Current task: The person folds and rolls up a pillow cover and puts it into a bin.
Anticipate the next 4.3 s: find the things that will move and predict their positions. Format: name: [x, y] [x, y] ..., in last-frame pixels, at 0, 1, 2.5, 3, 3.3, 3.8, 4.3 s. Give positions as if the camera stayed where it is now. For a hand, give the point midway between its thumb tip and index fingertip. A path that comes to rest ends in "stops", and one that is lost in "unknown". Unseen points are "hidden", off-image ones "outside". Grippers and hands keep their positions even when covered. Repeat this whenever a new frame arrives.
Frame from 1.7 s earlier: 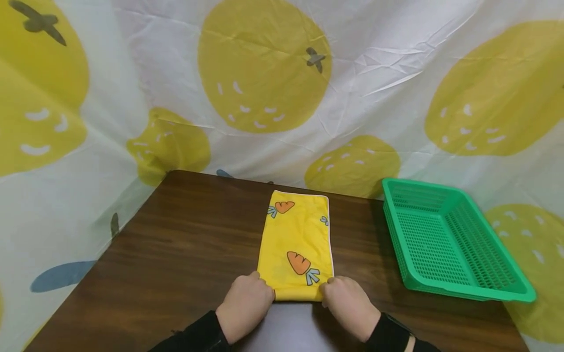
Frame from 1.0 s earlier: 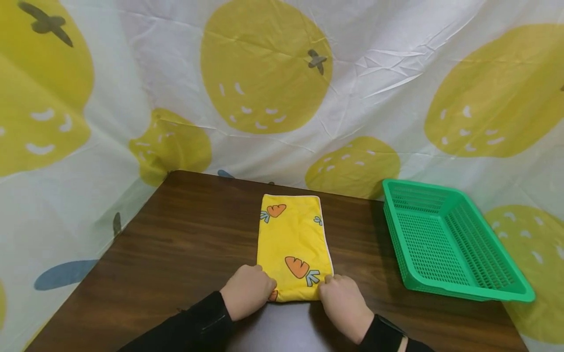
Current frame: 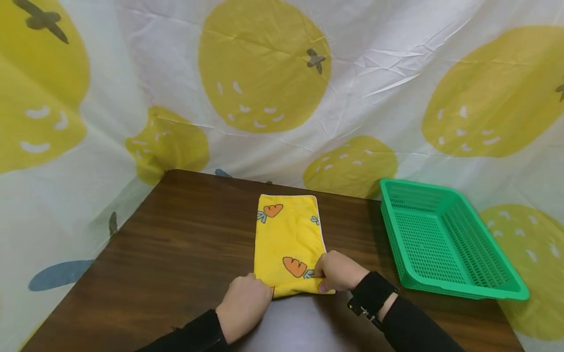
left hand: [259, 287] [259, 275] [260, 278] [259, 272] stops
right hand: [313, 281] [314, 280] [312, 268] [314, 273] [314, 276] [314, 271] [313, 271]

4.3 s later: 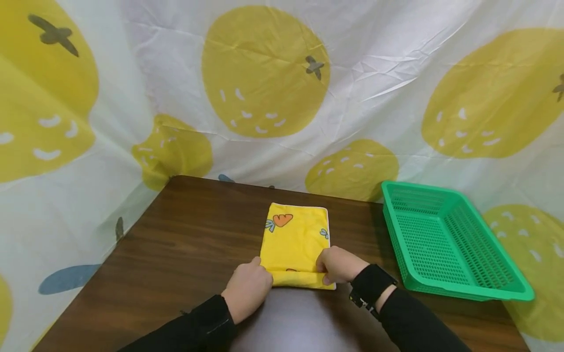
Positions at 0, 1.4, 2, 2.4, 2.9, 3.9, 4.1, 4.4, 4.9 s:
left hand: [260, 273] [265, 260] [265, 264] stops
right hand: [316, 273] [316, 285] [317, 275] [315, 274] [315, 276] [319, 282] [319, 274] [317, 270] [317, 269]

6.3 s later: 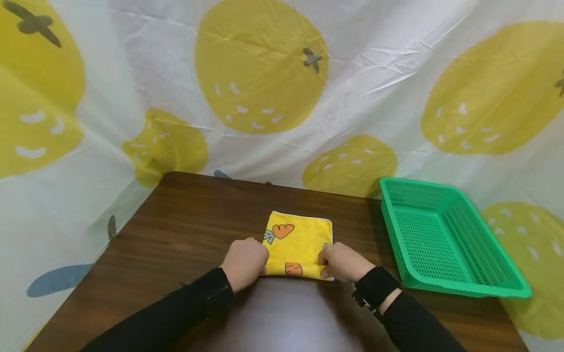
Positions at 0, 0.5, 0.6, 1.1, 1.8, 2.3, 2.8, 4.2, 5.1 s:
yellow carrot-print pillow cover: [297, 245] [298, 246] [296, 247] [294, 250] [294, 247] [293, 246] [291, 255] [289, 266] [290, 265]
left hand: [261, 261] [263, 261] [262, 261] [259, 262] [266, 261] [262, 258] [258, 266] [254, 280] [253, 275]
right hand: [316, 266] [315, 268] [315, 268] [315, 271] [314, 262] [312, 260] [310, 271] [311, 282] [309, 278]

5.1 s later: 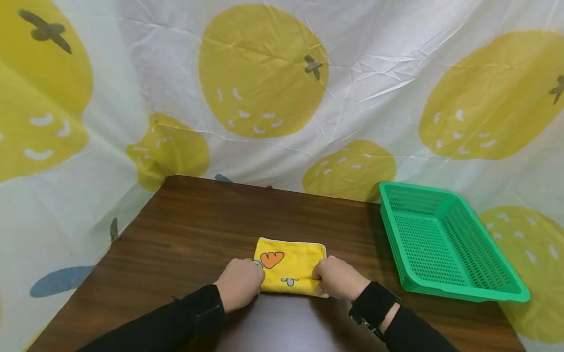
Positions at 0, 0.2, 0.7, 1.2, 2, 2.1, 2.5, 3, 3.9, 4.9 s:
left hand: [253, 277] [253, 281] [255, 281] [253, 277] [256, 279] [255, 277] [253, 268] stops
right hand: [309, 281] [310, 279] [311, 281] [312, 275] [308, 271] [308, 271] [308, 269] [311, 277] [309, 271] [312, 276]

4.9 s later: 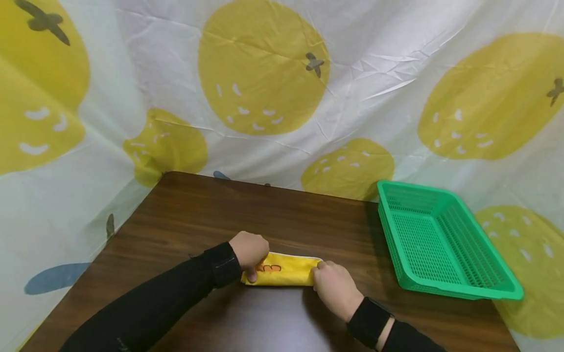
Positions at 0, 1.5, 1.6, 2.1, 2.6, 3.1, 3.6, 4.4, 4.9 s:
left hand: [254, 266] [254, 259] [253, 258] [253, 255] [253, 265] [253, 259] [252, 256] [257, 263] [253, 261]
right hand: [310, 274] [307, 268] [307, 269] [310, 266] [308, 265] [309, 266] [308, 266] [308, 262] [305, 267]

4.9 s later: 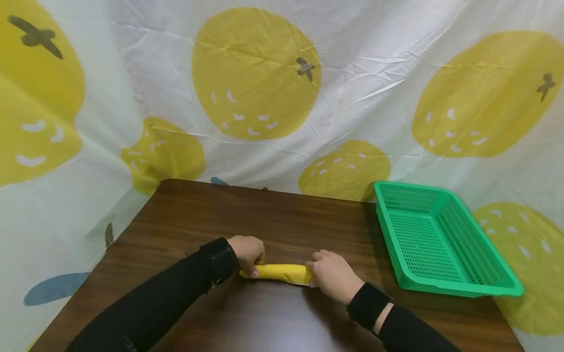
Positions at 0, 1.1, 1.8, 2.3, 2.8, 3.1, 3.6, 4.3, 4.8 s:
left hand: [252, 265] [254, 262] [252, 263] [255, 260] [256, 258] [255, 259] [257, 258] [263, 261] [259, 256]

